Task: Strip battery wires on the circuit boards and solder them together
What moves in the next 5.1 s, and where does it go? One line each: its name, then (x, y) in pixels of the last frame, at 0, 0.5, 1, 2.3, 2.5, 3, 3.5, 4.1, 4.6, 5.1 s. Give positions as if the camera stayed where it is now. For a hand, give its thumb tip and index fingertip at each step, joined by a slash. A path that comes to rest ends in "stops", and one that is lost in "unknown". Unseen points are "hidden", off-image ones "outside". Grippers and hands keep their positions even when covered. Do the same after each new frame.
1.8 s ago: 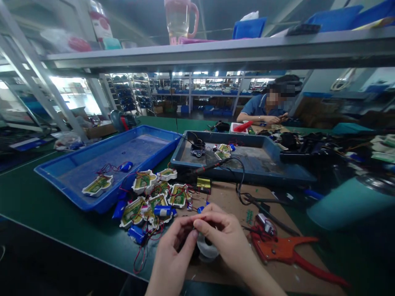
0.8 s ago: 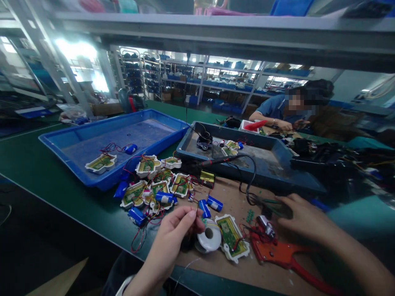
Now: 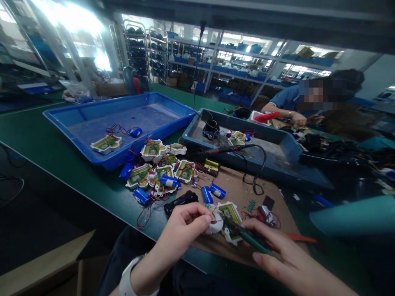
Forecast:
green-handled wire cutters: (244, 234) (245, 240) (246, 241) (254, 205) stops
black and red soldering iron: (216, 150) (216, 150) (216, 150) (216, 150) (217, 151) (237, 196) (230, 203) (226, 200) (229, 197) (230, 201)
black battery holder with wires: (181, 202) (181, 202) (180, 203) (185, 205) (188, 198) (188, 201) (189, 200) (192, 194) (188, 196) (188, 198)
left hand: (214, 217)/(213, 225) (219, 219)/(215, 224) (220, 219)/(215, 226) (184, 193)/(184, 189) (197, 210)/(200, 207) (193, 215)/(197, 215) (190, 215)/(196, 210) (198, 208)/(201, 211) (200, 216)/(205, 221) (203, 216)/(205, 222)
right hand: (253, 250)/(238, 226) (253, 256)/(239, 231) (255, 255)/(240, 236) (221, 146)/(224, 152) (225, 139)/(223, 147) (223, 201)/(225, 184) (214, 211)/(215, 194) (218, 211)/(212, 198) (219, 214)/(217, 200) (215, 222)/(218, 207)

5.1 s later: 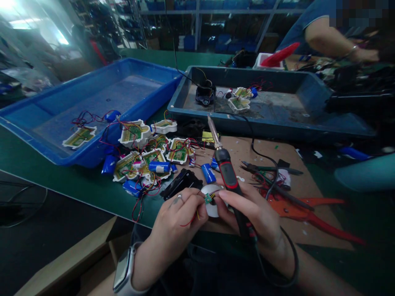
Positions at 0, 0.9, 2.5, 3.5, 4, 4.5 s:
black and red soldering iron: (231, 183) (225, 183) (285, 212) (284, 212) (287, 213) hidden
right hand: (217, 205)/(216, 192) (214, 203)/(210, 189) (359, 208)/(305, 206) (354, 204)/(303, 205) (353, 203)/(305, 206) unknown

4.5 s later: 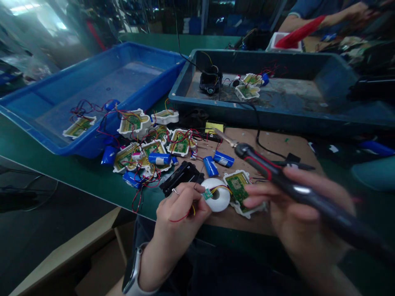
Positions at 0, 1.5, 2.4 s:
black and red soldering iron: hidden (231, 188) (249, 185)

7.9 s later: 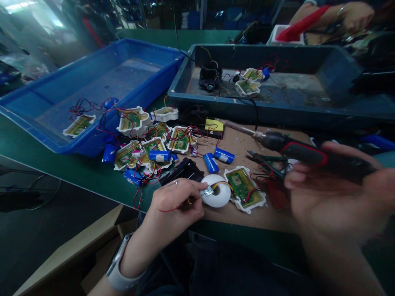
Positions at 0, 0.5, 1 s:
black and red soldering iron: (305, 154) (234, 188) (234, 187)
left hand: (196, 198)/(201, 205) (197, 198)/(201, 206) (184, 195)/(193, 195)
right hand: (382, 161)/(326, 149) (226, 204)/(224, 191) (226, 203)/(221, 189)

